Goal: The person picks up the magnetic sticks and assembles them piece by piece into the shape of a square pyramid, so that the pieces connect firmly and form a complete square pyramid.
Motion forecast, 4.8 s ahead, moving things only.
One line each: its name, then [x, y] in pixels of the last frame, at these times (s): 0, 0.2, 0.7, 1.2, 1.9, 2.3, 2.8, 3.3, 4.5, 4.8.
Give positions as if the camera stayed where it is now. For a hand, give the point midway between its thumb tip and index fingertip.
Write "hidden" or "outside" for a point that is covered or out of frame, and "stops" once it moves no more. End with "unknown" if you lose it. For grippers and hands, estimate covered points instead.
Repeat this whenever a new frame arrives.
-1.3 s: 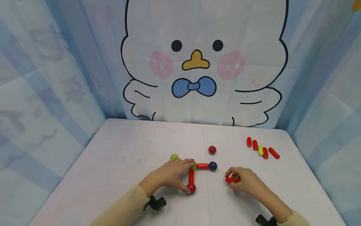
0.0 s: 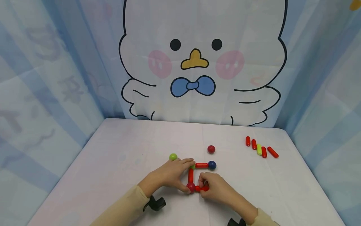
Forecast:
dark red magnetic ball: [211, 149] [211, 149] [211, 149] [211, 149] [222, 155] [224, 161] [225, 169] [222, 179] [215, 187] [215, 187]
right hand: [201, 190] [202, 190] [207, 177] [215, 152] [219, 156] [222, 162] [221, 170] [219, 180] [209, 189] [209, 189]

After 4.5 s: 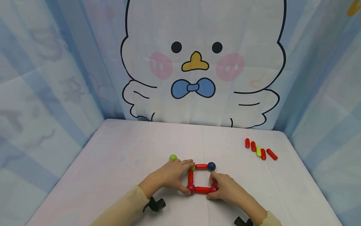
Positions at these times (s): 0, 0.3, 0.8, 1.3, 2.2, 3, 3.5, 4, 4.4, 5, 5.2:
long red magnetic stick: [202, 190] [203, 190] [205, 189] [211, 183] [214, 180] stops
dark red magnetic ball: [214, 188] [215, 188] [216, 186] [218, 176] [212, 168] stops
long red magnetic stick: [272, 154] [272, 154] [272, 154] [272, 154] [272, 154] [271, 153] [271, 152] [275, 153] [273, 152] [267, 150] [265, 149]
left hand: [195, 177] [195, 177] [194, 178] [191, 180] [193, 189] stops
right hand: [209, 190] [209, 190] [211, 187] [215, 177] [221, 168] [255, 153] [270, 153] [276, 155] [273, 154] [267, 152] [265, 151]

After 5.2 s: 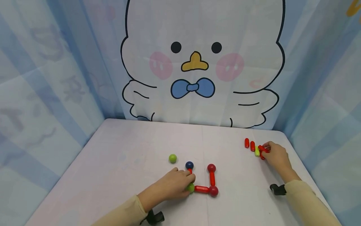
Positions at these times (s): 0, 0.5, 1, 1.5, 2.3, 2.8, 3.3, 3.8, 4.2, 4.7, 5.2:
long red magnetic stick: [264, 149] [258, 148] [249, 146] [239, 147] [224, 149] [211, 152] [204, 157] [201, 162] [200, 164] stops
right hand: [264, 151] [256, 149] [248, 146] [238, 147] [223, 150] [211, 153] [204, 157] [202, 162] [201, 164] [199, 165] [212, 158]

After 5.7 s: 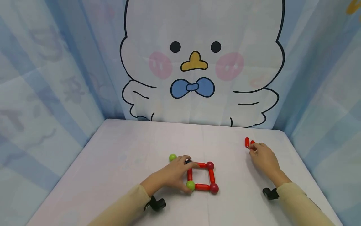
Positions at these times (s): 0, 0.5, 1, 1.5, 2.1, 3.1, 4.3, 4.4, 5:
long red magnetic stick: [212, 176] [212, 177] [213, 177] [213, 177] [213, 177] [213, 177] [213, 176] [213, 175] [211, 169]
dark red magnetic ball: [210, 166] [210, 165] [210, 166] [210, 167] [210, 166] [211, 165] [210, 165] [209, 165] [202, 162]
short red magnetic stick: [263, 151] [264, 150] [264, 150] [264, 151] [253, 152] [221, 154] [212, 159] [211, 158] [203, 155]
left hand: [196, 178] [190, 177] [192, 179] [196, 176] [194, 174] [194, 174] [194, 175] [194, 175] [190, 174]
right hand: [249, 150] [264, 150] [264, 151] [264, 152] [255, 148] [222, 152] [225, 156] [230, 155] [252, 148]

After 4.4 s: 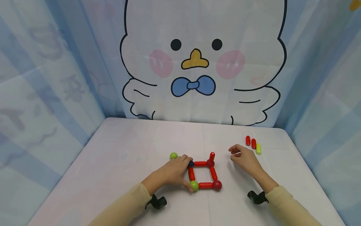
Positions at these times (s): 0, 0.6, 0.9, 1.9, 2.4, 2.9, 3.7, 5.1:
long red magnetic stick: [214, 174] [212, 167] [208, 164] [203, 163] stops
dark red magnetic ball: [210, 163] [203, 160] [198, 160] [192, 163] stops
long red magnetic stick: [200, 164] [196, 165] [194, 167] [192, 174] stops
short red magnetic stick: [212, 157] [204, 153] [199, 153] [192, 157] stops
short yellow-green magnetic stick: [258, 149] [258, 148] [258, 148] [259, 151] [251, 152] [231, 152] [215, 156] [216, 157]
left hand: [195, 173] [191, 173] [192, 176] [192, 162] [196, 161] [195, 161] [195, 162] [193, 162]
right hand: [230, 154] [253, 147] [255, 147] [263, 147] [251, 150] [232, 150] [217, 153] [226, 158]

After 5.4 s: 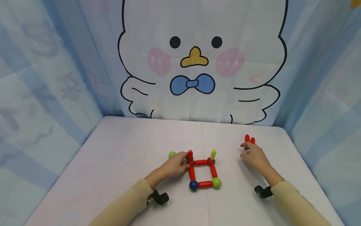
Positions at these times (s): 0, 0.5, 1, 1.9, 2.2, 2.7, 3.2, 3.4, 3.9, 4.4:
magnetic stick-and-ball frame: [203, 173] [205, 168] [207, 172] [208, 172] [209, 172] [209, 173] [208, 172] [206, 171] [203, 165] [203, 169]
long red magnetic stick: [201, 163] [196, 161] [196, 167] [197, 168] [197, 168] [198, 168] [197, 168] [195, 169] [192, 166] [194, 161]
dark red magnetic ball: [191, 163] [190, 168] [194, 178] [196, 179] [197, 180] [197, 180] [196, 180] [196, 180] [197, 177] [205, 184]
long red magnetic stick: [192, 174] [199, 176] [206, 182] [207, 183] [208, 184] [208, 184] [208, 183] [208, 182] [207, 174] [212, 175]
short red magnetic stick: [190, 155] [188, 163] [192, 172] [194, 174] [195, 175] [195, 175] [195, 176] [195, 175] [197, 172] [206, 179]
short yellow-green magnetic stick: [213, 154] [201, 147] [197, 152] [198, 153] [199, 153] [199, 154] [197, 153] [195, 153] [188, 151] [187, 161]
short red magnetic stick: [253, 141] [253, 143] [256, 143] [232, 153] [224, 156] [222, 159] [220, 157] [218, 155] [209, 147] [202, 149]
short red magnetic stick: [247, 138] [247, 138] [247, 138] [247, 138] [247, 138] [247, 138] [247, 138] [247, 138] [245, 140] [244, 147]
left hand: [191, 163] [192, 169] [196, 178] [199, 166] [199, 166] [199, 166] [198, 166] [198, 165] [195, 163] [190, 168]
right hand: [242, 151] [253, 142] [256, 144] [233, 151] [226, 154] [223, 159] [237, 153] [242, 150] [246, 147] [247, 150]

